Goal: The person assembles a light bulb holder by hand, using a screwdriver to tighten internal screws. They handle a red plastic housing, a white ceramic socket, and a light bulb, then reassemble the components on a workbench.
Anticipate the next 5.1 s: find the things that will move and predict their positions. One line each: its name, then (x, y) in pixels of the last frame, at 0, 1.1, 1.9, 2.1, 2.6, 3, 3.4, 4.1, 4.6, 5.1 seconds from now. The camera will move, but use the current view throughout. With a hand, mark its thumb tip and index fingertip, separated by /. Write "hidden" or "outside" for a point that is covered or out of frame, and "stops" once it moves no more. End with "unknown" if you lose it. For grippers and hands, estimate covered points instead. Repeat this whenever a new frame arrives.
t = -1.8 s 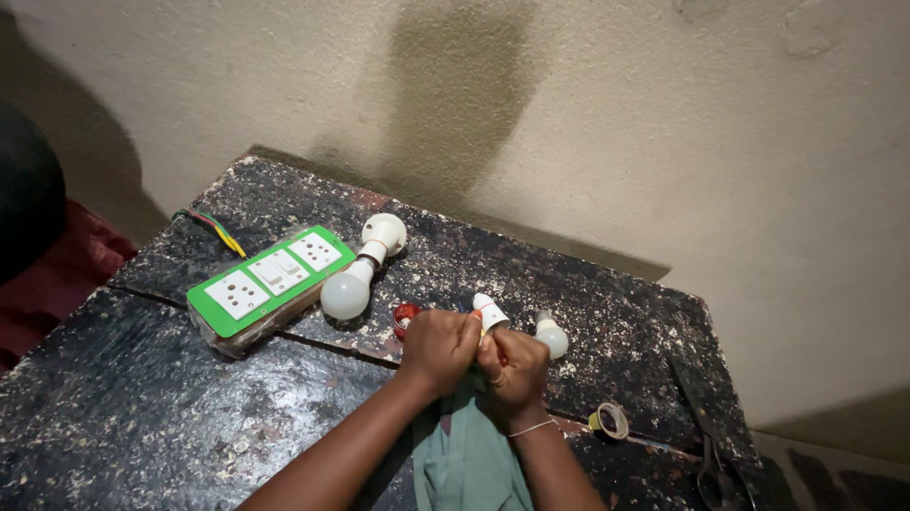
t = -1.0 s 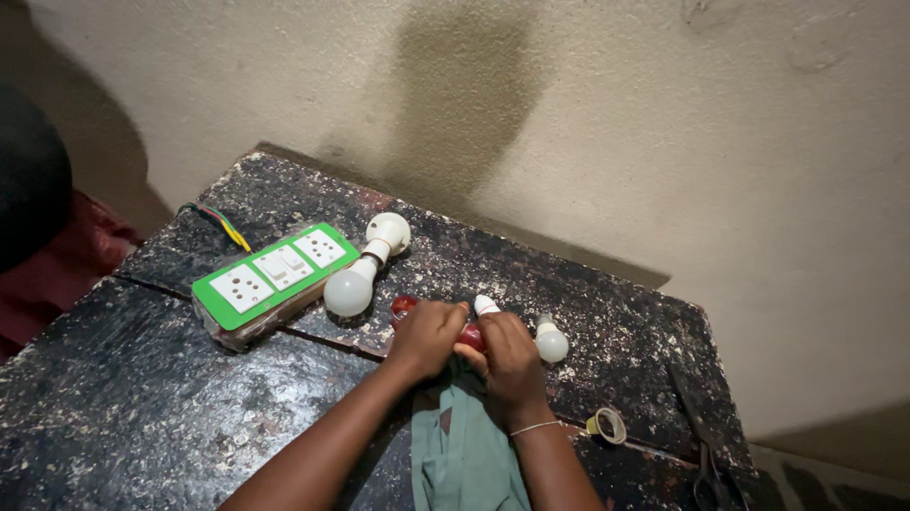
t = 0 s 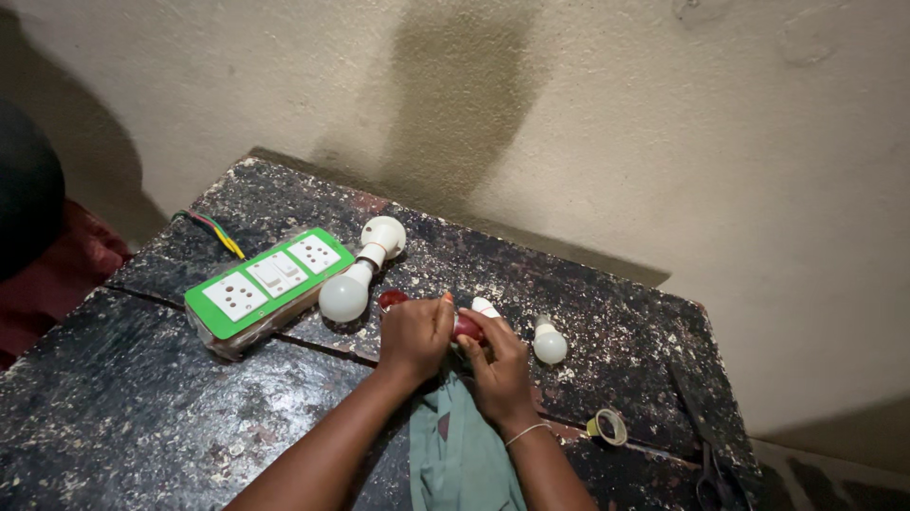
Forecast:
red plastic holder cap: (468, 328) (463, 333) (493, 325) (505, 328) (504, 340) (512, 345) (520, 349) hidden hidden hidden
grey-white bulb socket: (451, 325) hidden (443, 318) (440, 315) (436, 323) (434, 318) (440, 312) (443, 310) (449, 290) (453, 292)
green-handled screwdriver: hidden hidden (473, 370) (473, 370) (473, 370) (466, 362) (460, 356) (488, 342) (507, 332) (514, 327)
left hand: (451, 296)/(442, 325) (446, 296)/(444, 327) (445, 292)/(453, 329) (440, 292)/(450, 320) (448, 299)/(449, 325) (441, 287)/(446, 313) (441, 279)/(448, 306) (429, 273)/(456, 312) (427, 277)/(451, 275) (434, 280)/(467, 276)
right hand: (459, 337)/(462, 312) (458, 341)/(458, 314) (483, 330)/(489, 312) (500, 330)/(502, 313) (498, 336)/(506, 332) (465, 347)/(473, 341) (450, 362)/(460, 340) (486, 335)/(477, 320) (494, 330)/(505, 311) (501, 321)/(509, 293)

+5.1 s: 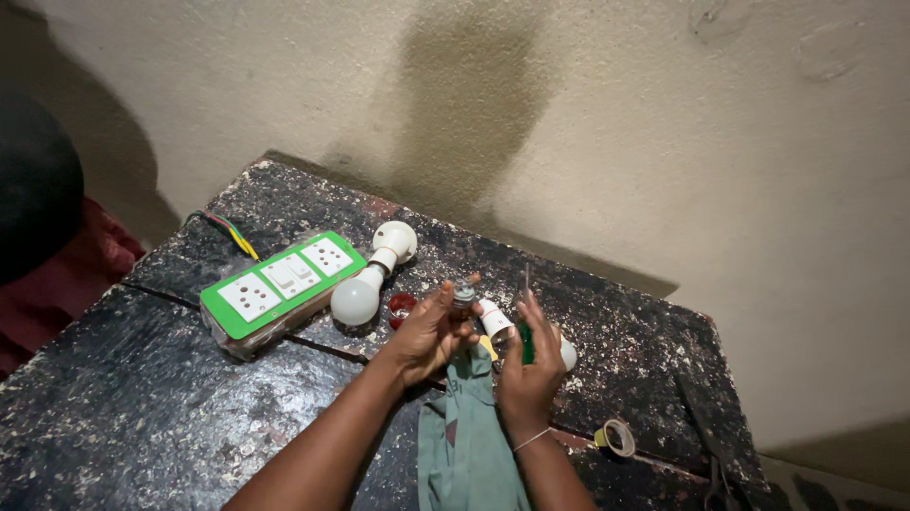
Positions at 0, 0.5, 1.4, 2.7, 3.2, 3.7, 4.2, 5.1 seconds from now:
grey-white bulb socket: (464, 295) (454, 290) (449, 288) (475, 305) (474, 304) (467, 298) (480, 312) (492, 317)
green-handled screwdriver: (526, 332) (535, 345) (491, 344) (519, 356) (525, 353) (529, 351) stops
yellow plug with blue wires: (488, 346) (488, 346) (488, 346) (479, 382) (490, 372) (497, 369) (497, 369) (494, 362)
small white candle-shaped bulb: (493, 318) (493, 318) (493, 318) (501, 312) (486, 340) stops
left hand: (446, 283)/(477, 280) (436, 276)/(471, 291) (431, 274)/(461, 278) (463, 292)/(483, 295) (460, 295)/(481, 291) (453, 291)/(470, 288) (470, 302)/(484, 299) (481, 307)/(500, 301)
right hand: (512, 325)/(521, 298) (519, 327)/(526, 310) (479, 350)/(486, 327) (491, 347)/(490, 335) (497, 340)/(495, 329) (494, 338)/(502, 330) (496, 334)/(499, 329) (503, 333)/(508, 327)

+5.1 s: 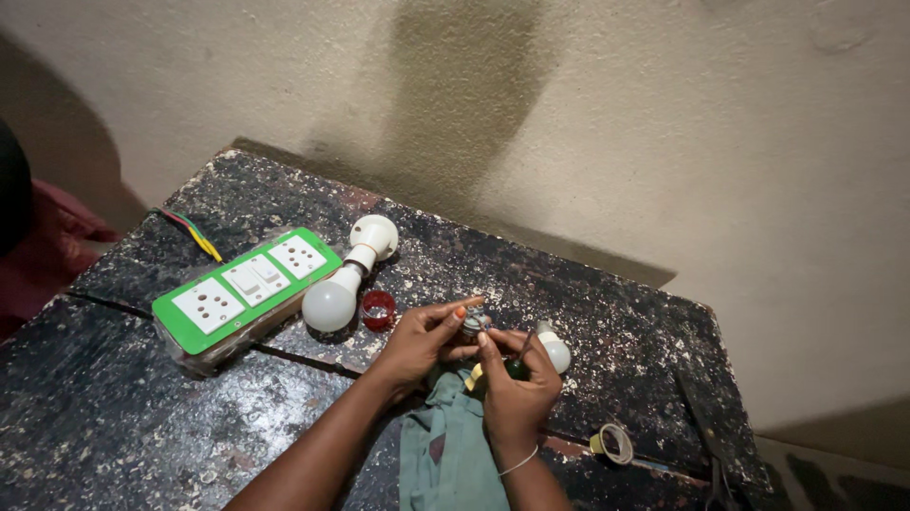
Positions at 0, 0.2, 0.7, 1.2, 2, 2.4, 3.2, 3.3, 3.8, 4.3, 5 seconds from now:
grey-white bulb socket: (473, 321) (474, 319) (473, 319) (471, 321) (483, 321) (483, 319) (474, 314) (473, 315) (469, 309) (471, 302) (466, 311)
yellow plug with blue wires: (473, 376) (472, 376) (473, 376) (477, 380) (481, 379) (481, 377) (483, 377) (485, 379) (468, 373) (468, 365) (459, 363)
left hand: (461, 310)/(482, 302) (461, 310)/(480, 301) (467, 317)/(477, 302) (469, 323)/(476, 300) (478, 333)/(479, 306) (476, 334)/(480, 304) (475, 329)/(478, 294) (475, 330)/(478, 297) (465, 313)/(473, 295) (458, 308)/(471, 287) (450, 304)/(475, 294)
right hand: (485, 339)/(491, 332) (483, 339)/(489, 333) (484, 338)/(489, 329) (483, 338)/(486, 329) (492, 335)/(491, 325) (491, 332)/(489, 324) (488, 335)/(490, 330) (489, 335)/(491, 330) (469, 341)/(475, 321) (478, 338)/(480, 328) (469, 342)/(482, 318)

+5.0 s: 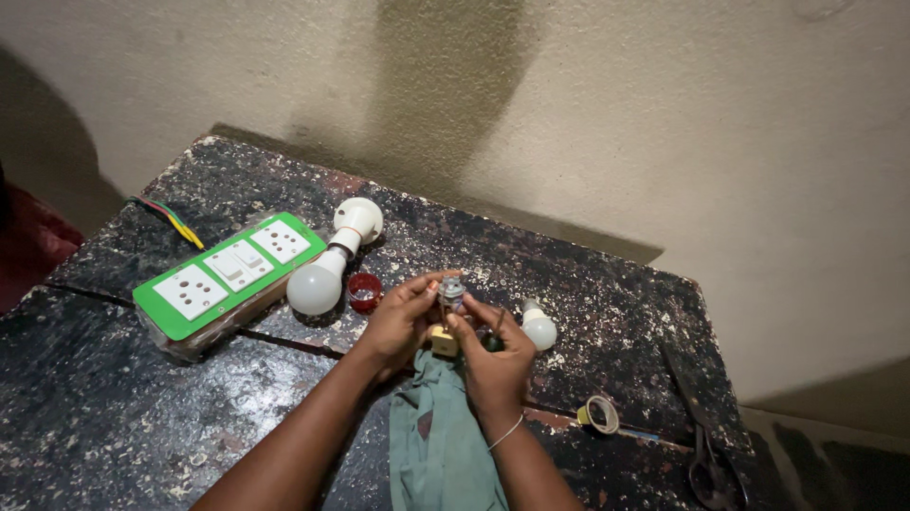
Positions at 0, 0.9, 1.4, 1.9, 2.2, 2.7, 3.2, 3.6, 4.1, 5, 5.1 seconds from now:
grey-white bulb socket: (451, 291) (451, 294) (457, 299) (457, 299) (454, 299) (457, 300) (460, 297) (455, 292) (458, 296) (429, 275) (431, 269)
yellow plug with blue wires: (444, 342) (449, 345) (453, 347) (453, 346) (450, 346) (456, 345) (453, 347) (455, 341) (450, 345) (450, 304) (451, 304)
left hand: (435, 285)/(459, 274) (438, 283)/(461, 278) (446, 292)/(465, 285) (445, 290)/(466, 285) (444, 290)/(465, 284) (444, 290)/(464, 286) (449, 293)/(468, 284) (439, 285)/(461, 277) (446, 289)/(465, 285) (416, 268)/(429, 250) (417, 268)/(431, 250)
right hand: (453, 321)/(466, 297) (462, 321)/(462, 303) (470, 314)/(468, 303) (469, 315)/(469, 303) (466, 317)/(465, 305) (473, 315)/(470, 308) (468, 314)/(469, 306) (472, 315)/(468, 306) (462, 318)/(463, 309) (450, 320)/(459, 299) (446, 320)/(457, 297)

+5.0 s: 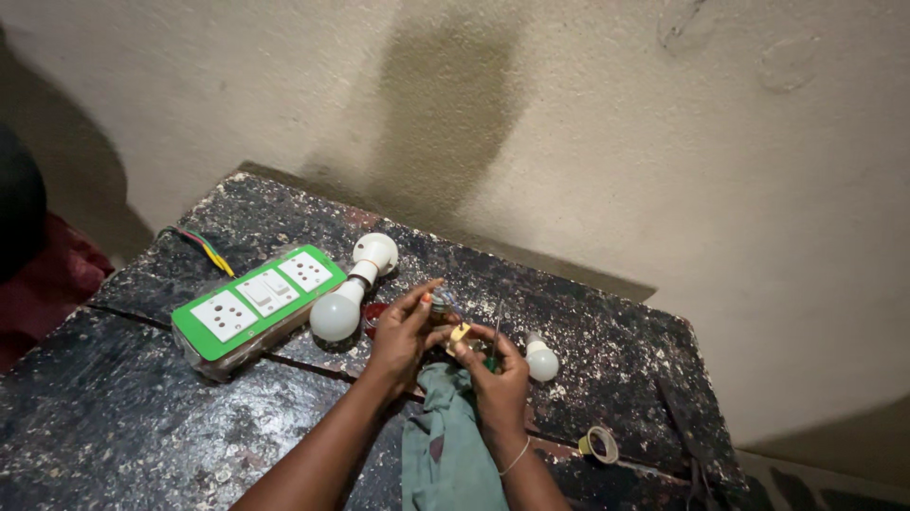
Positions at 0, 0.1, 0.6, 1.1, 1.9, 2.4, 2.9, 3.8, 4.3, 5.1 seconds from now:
red plastic holder cap: hidden hidden hidden (519, 367) (507, 347) (501, 336) (508, 327) (469, 336) (470, 335) (507, 335)
grey-white bulb socket: (439, 305) (441, 300) (437, 292) (436, 298) (436, 303) (459, 325) (462, 331) (455, 344) (456, 341) (461, 338)
green-handled screwdriver: (492, 358) (489, 359) (491, 379) (434, 407) stops
yellow plug with blue wires: (459, 334) (460, 334) (455, 323) (433, 342) (427, 346) (433, 368) (435, 372) stops
left hand: (427, 299)/(440, 282) (428, 298)/(442, 282) (421, 294)/(434, 277) (420, 293)/(436, 278) (420, 297)/(438, 285) (446, 313)/(470, 311) (449, 313)/(471, 317) (456, 323)/(467, 348) (453, 321)/(465, 342) (451, 318)/(467, 335)
right hand: (459, 348)/(467, 329) (455, 349)/(466, 327) (507, 342)/(485, 347) (449, 364)/(448, 374) (493, 375)/(497, 359) (489, 343)/(502, 327) (511, 337)/(519, 311) (476, 342)/(476, 325) (477, 346)/(475, 318) (528, 334)/(516, 323)

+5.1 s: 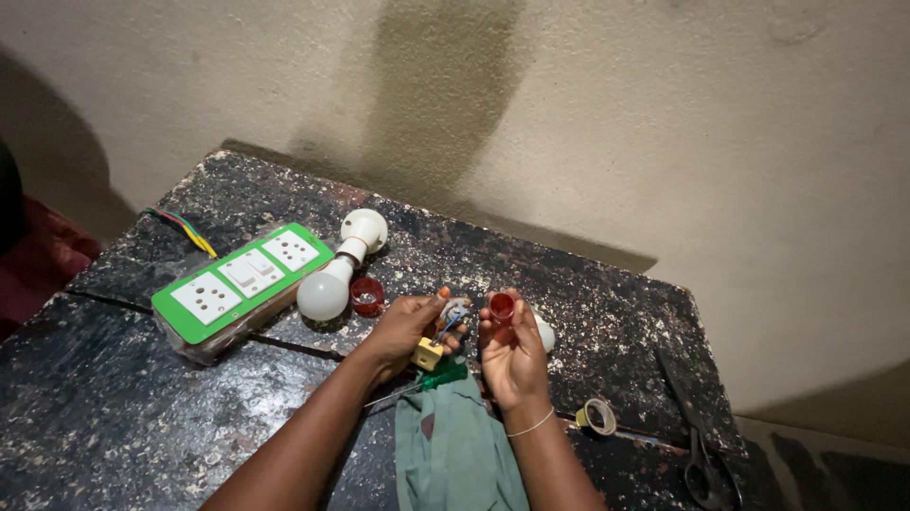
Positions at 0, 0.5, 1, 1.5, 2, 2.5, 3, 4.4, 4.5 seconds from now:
red plastic holder cap: (502, 308) (489, 307) (474, 310) (466, 308) (483, 307) (483, 322) hidden hidden hidden
grey-white bulb socket: (455, 312) (455, 315) (453, 315) (450, 317) (455, 315) (443, 303) (383, 262) (423, 283) (428, 287)
yellow plug with blue wires: (427, 353) (427, 354) (426, 356) (427, 355) (428, 354) (422, 349) (381, 318) (410, 334) (412, 336)
left hand: (443, 293)/(461, 310) (445, 294)/(464, 309) (448, 295)/(458, 319) (447, 295)/(462, 318) (448, 294)/(465, 313) (432, 282)/(461, 297) (362, 248)/(397, 245) (404, 264)/(438, 270) (412, 267)/(443, 274)
right hand: (524, 306)/(511, 295) (500, 312)/(498, 290) (468, 321)/(478, 298) (464, 323)/(473, 290) (476, 315)/(488, 293) (478, 330)/(480, 312) (476, 315)/(481, 298) (442, 338)/(454, 313) (444, 336)/(452, 317)

